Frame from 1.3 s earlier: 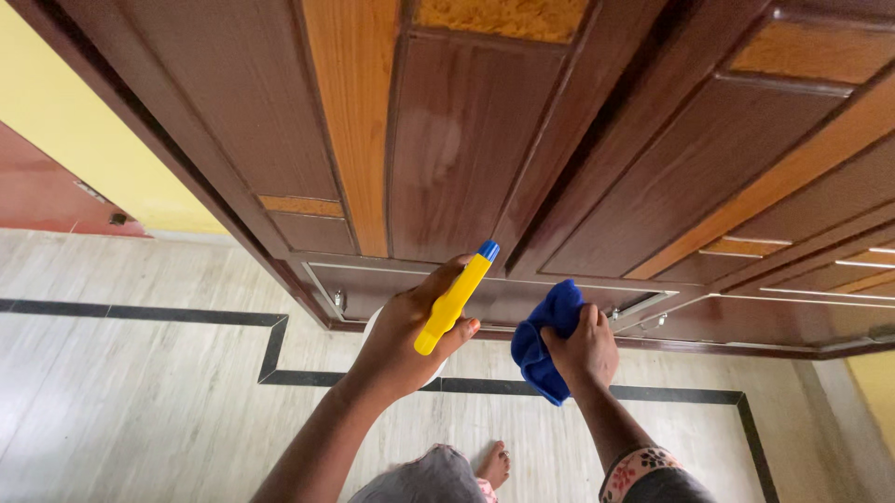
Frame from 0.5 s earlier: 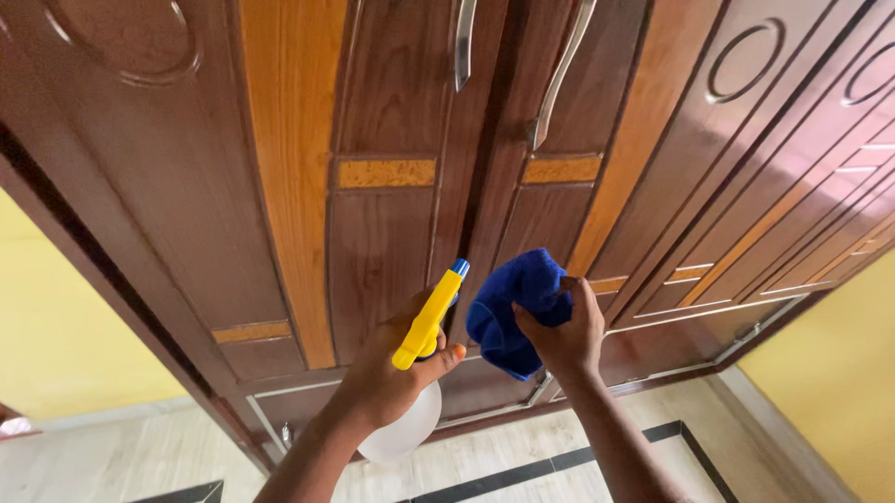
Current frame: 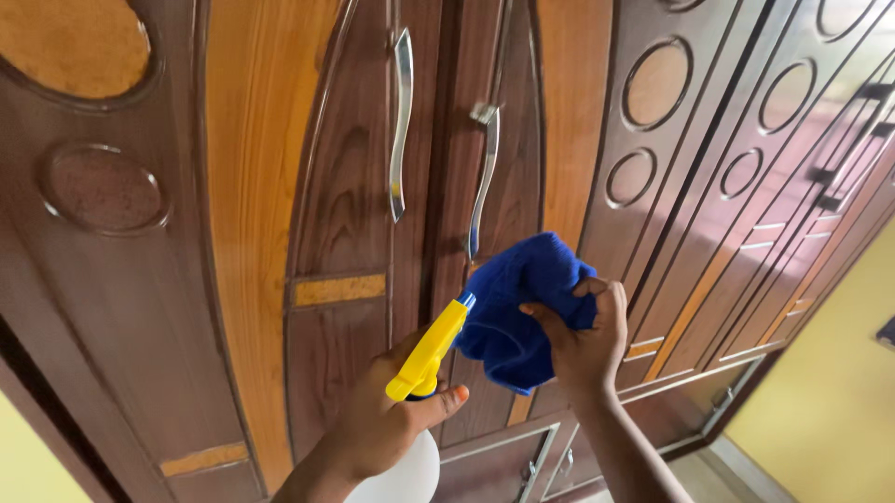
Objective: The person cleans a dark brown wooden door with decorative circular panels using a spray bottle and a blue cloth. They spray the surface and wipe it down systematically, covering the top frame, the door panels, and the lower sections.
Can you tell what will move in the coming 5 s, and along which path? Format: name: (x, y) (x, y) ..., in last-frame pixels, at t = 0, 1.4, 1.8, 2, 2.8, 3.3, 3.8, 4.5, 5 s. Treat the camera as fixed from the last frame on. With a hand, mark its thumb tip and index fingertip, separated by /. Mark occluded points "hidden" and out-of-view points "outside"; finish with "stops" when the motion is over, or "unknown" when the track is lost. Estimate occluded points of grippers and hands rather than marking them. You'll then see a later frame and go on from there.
white spray bottle with yellow nozzle: (401, 447) (436, 179) (424, 133) (426, 111) (410, 47) (410, 3) outside outside outside
blue cloth: (520, 310) (577, 99) (568, 77) (560, 68) (542, 25) (487, 7) outside outside outside
left hand: (464, 392)/(459, 344) (469, 114)/(466, 108) (464, 64)/(455, 68) (472, 42)/(461, 46) outside outside outside outside outside
right hand: (527, 302)/(575, 295) (631, 45)/(629, 51) (624, 20)/(635, 26) (610, 12)/(632, 12) outside outside outside outside outside

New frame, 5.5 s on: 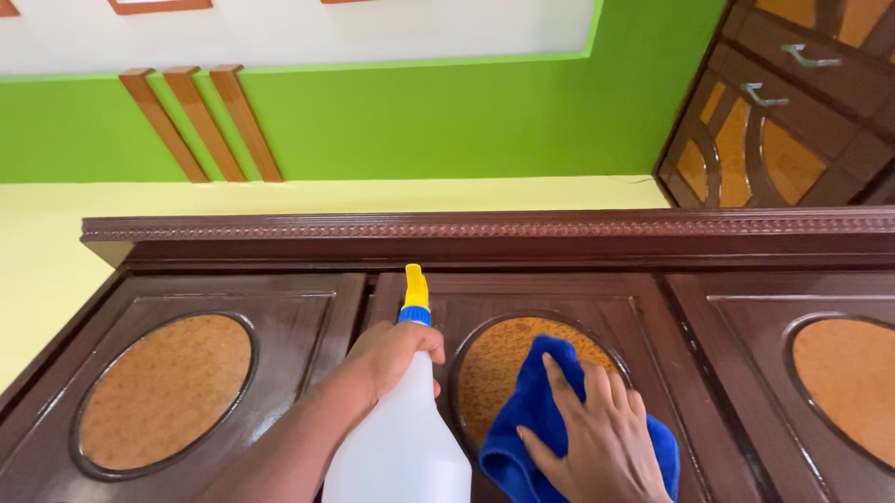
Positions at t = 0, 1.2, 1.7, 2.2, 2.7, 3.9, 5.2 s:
white spray bottle with yellow nozzle: (406, 426) (397, 413) (391, 424) (387, 412) (393, 402) (391, 409) (409, 413)
blue cloth: (559, 423) (493, 372) (487, 328) (483, 329) (497, 315) (497, 296) (540, 308)
left hand: (435, 351)/(433, 361) (425, 344)/(429, 359) (420, 342)/(420, 352) (416, 341)/(415, 351) (418, 335)/(418, 346) (419, 339)/(417, 350) (436, 347)/(428, 361)
right hand: (526, 434)/(554, 351) (459, 349)/(465, 305) (455, 299)/(459, 271) (463, 300)/(457, 292) (476, 279)/(499, 264) (461, 285)/(473, 259) (501, 308)/(508, 282)

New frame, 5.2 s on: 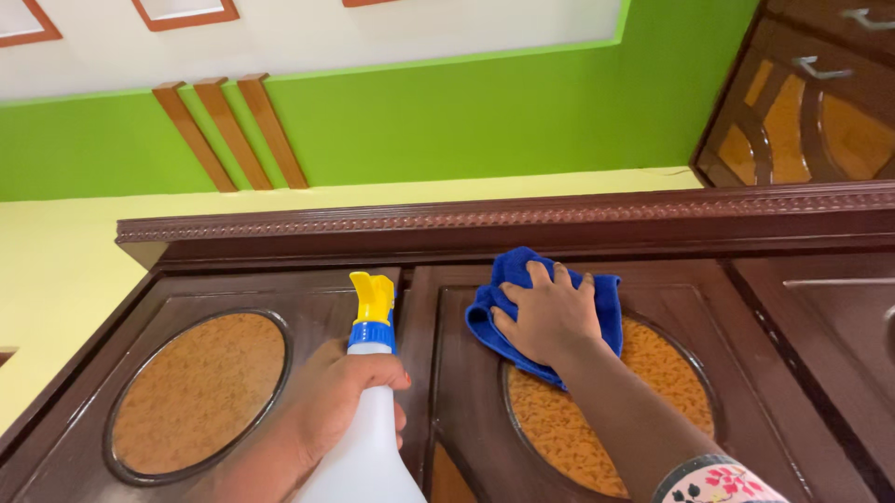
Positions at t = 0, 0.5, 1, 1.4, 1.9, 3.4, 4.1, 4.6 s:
white spray bottle with yellow nozzle: (366, 447) (410, 450) (436, 453) (449, 456) (456, 454) (418, 436) (388, 434) (378, 433)
blue cloth: (543, 314) (588, 320) (652, 323) (681, 324) (698, 326) (628, 296) (550, 296) (530, 292)
left hand: (400, 369)/(395, 382) (441, 371)/(434, 378) (471, 381)/(466, 392) (480, 382)/(474, 393) (483, 386)/(482, 392) (451, 377)/(443, 387) (420, 383)/(420, 394) (412, 383)/(409, 389)
right hand: (496, 315)/(507, 284) (539, 312)/(552, 284) (597, 308)/(612, 280) (626, 299)/(649, 276) (638, 303)/(664, 269) (577, 287)/(577, 264) (498, 292)/(501, 274) (477, 292)/(479, 276)

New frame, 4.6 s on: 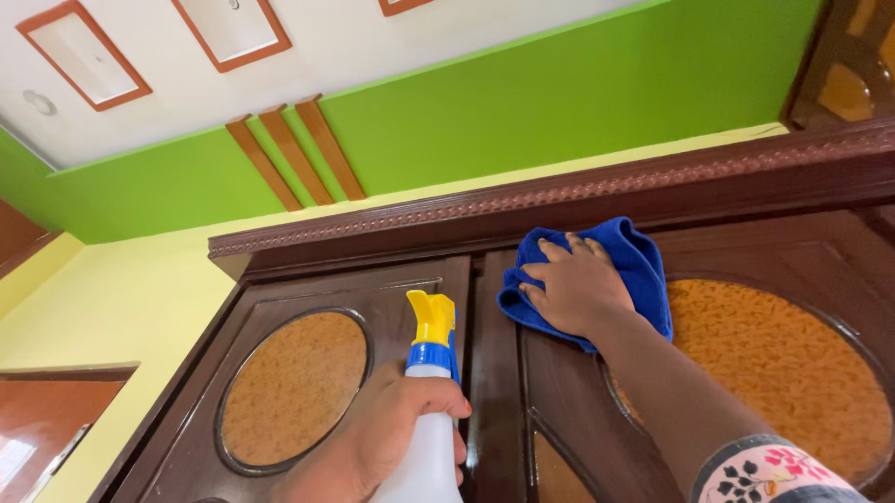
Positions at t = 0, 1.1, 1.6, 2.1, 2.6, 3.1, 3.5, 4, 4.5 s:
white spray bottle with yellow nozzle: (425, 461) (363, 461) (358, 466) (388, 480) (466, 473) (496, 465) (515, 490) (556, 492) outside
blue cloth: (587, 284) (540, 293) (554, 294) (588, 296) (684, 296) (777, 296) (833, 300) outside outside
left hand: (458, 403)/(456, 408) (395, 412)/(399, 409) (389, 424)/(392, 421) (421, 428)/(423, 434) (501, 395)/(499, 400) (529, 378)/(526, 383) (549, 402)/(541, 405) (583, 394)/(580, 398) (608, 423)/(607, 426)
right hand: (526, 289)/(527, 271) (484, 300)/(483, 277) (496, 294)/(499, 269) (531, 289)/(536, 267) (616, 288)/(620, 262) (700, 283)/(699, 257) (742, 290)/(746, 256) (801, 288)/(827, 244) (816, 286)/(841, 242)

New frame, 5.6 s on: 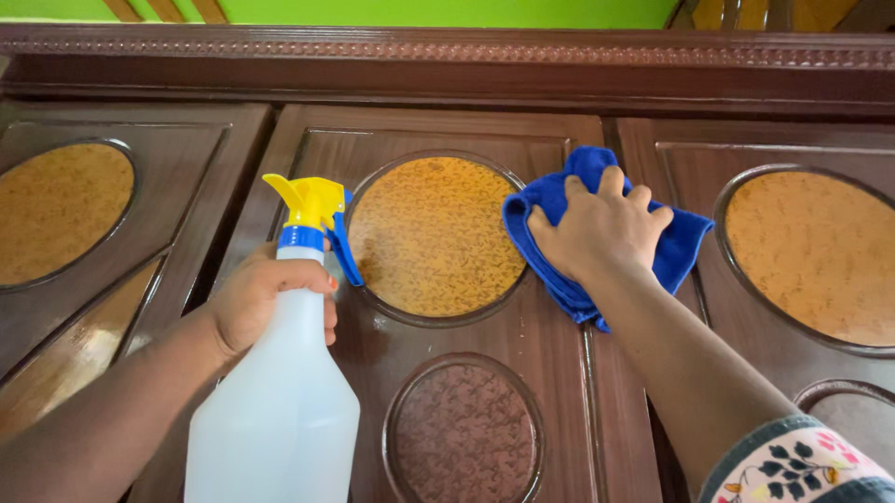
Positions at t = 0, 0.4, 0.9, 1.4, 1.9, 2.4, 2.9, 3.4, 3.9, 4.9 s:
white spray bottle with yellow nozzle: (282, 377) (279, 370) (238, 363) (228, 365) (223, 365) (229, 365) (236, 362) (242, 364) (248, 362) (264, 360)
blue cloth: (601, 238) (593, 243) (568, 271) (561, 337) (560, 351) (576, 273) (583, 236) (589, 208) (587, 191) (579, 203)
left hand: (318, 280)/(328, 280) (320, 273)/(326, 277) (287, 262)/(289, 261) (280, 265)/(282, 263) (274, 268)/(279, 266) (278, 264)/(285, 263) (285, 252)/(292, 249) (290, 262)/(295, 260) (294, 263)/(300, 260) (311, 269)/(311, 270)
right hand: (535, 217)/(574, 185) (524, 221)/(565, 188) (498, 248)/(543, 209) (491, 304)/(535, 265) (487, 314)/(531, 269) (501, 245)/(545, 204) (511, 208)/(551, 176) (521, 182)/(560, 155) (520, 164)/(558, 135) (515, 179)/(554, 155)

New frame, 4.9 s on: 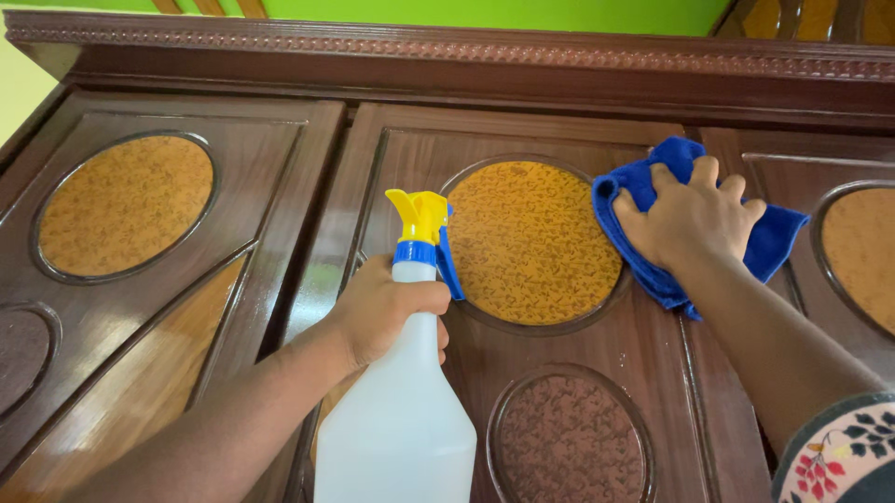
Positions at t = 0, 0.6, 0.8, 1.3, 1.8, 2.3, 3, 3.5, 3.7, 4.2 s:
white spray bottle with yellow nozzle: (400, 398) (397, 404) (398, 414) (397, 445) (356, 463) outside outside outside outside outside
blue cloth: (691, 226) (700, 267) (705, 286) (716, 345) (733, 405) (756, 471) (792, 501) outside outside outside
left hand: (443, 302)/(437, 301) (437, 314)/(429, 308) (434, 322)/(429, 319) (436, 344)/(431, 338) (400, 351)/(400, 346) (386, 395)/(389, 399) (413, 481)/(415, 474) outside outside outside
right hand: (622, 199)/(659, 173) (629, 238)/(667, 206) (634, 254)/(668, 225) (635, 307)/(676, 270) (650, 364)/(687, 324) (671, 422)/(706, 379) (703, 455)/(734, 405) outside/(746, 454) outside/(749, 491) outside

